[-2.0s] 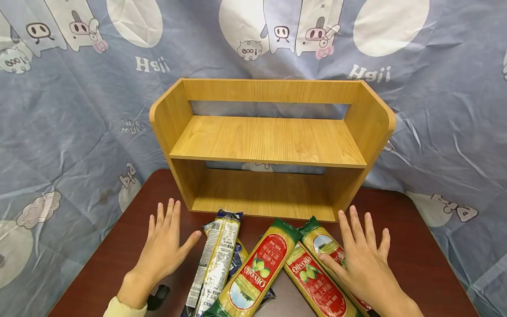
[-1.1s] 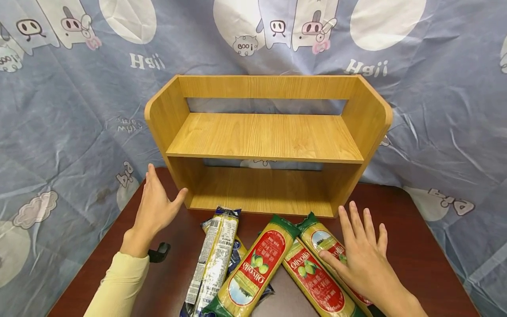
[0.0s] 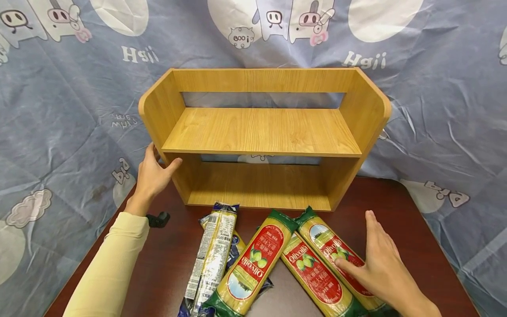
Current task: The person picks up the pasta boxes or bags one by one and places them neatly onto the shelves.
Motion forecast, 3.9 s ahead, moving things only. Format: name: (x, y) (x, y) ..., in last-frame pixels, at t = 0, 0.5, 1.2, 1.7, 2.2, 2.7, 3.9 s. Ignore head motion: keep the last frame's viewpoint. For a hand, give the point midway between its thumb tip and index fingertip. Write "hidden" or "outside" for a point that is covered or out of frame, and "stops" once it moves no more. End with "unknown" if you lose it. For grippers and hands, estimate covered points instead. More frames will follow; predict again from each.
right hand: (358, 237) (367, 252) (368, 268) (371, 269) (364, 273) stops

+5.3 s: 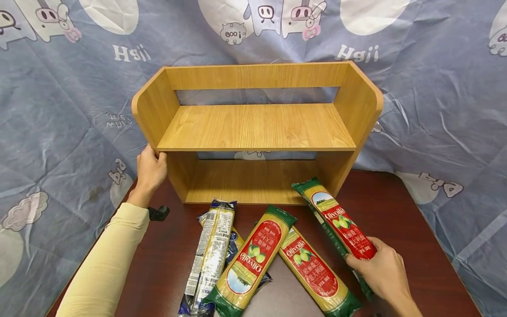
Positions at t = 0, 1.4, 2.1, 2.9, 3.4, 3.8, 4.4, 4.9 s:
green and red Olivoila spaghetti bag: (346, 228) (331, 196) (323, 189) (315, 186) (315, 186) (313, 186) (311, 187) (310, 189)
right hand: (362, 248) (346, 215) (337, 203) (324, 200) (323, 199) (322, 199) (323, 196) (325, 196)

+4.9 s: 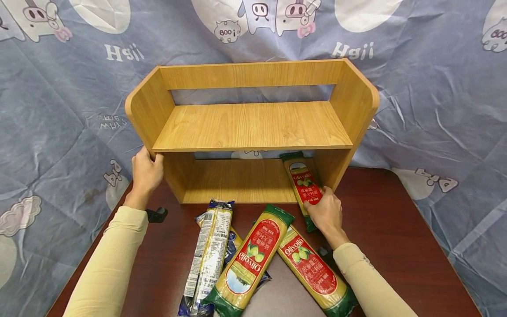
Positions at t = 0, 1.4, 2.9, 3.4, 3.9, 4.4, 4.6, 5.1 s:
right hand: (322, 194) (329, 197) (327, 251) (321, 264) (318, 273) (319, 280) stops

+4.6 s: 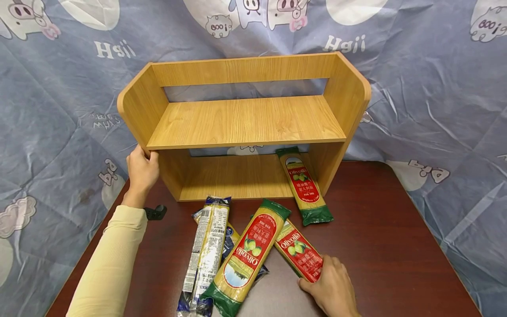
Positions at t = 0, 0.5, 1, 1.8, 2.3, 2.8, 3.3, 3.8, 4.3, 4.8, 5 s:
green and red Olivoila spaghetti bag: (299, 252) (300, 251) (301, 249) (307, 238) (312, 230) (313, 223) (308, 211) (299, 198) (289, 187) (283, 183) (281, 183)
right hand: (318, 272) (317, 273) (318, 270) (321, 253) (325, 244) (325, 237) (318, 225) (310, 213) (299, 201) (292, 195) (291, 193)

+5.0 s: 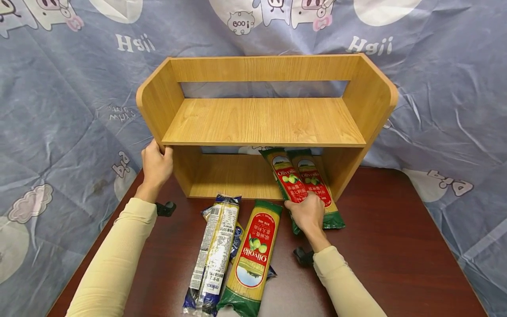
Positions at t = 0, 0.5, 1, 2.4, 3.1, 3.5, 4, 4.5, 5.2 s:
right hand: (304, 197) (298, 195) (292, 197) (294, 194) (296, 194) (289, 208) (284, 225) (267, 247) (252, 258)

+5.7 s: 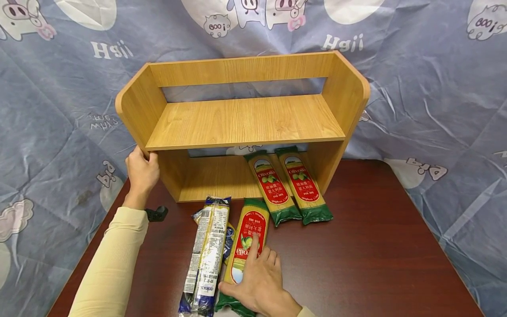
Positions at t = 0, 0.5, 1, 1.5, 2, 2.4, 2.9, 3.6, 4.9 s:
green and red Olivoila spaghetti bag: (246, 250) (247, 246) (248, 243) (248, 241) (251, 238) (254, 234) (260, 221) (252, 201) (240, 188)
right hand: (244, 259) (254, 260) (260, 259) (261, 254) (265, 250) (267, 247) (274, 234) (267, 211) (254, 195)

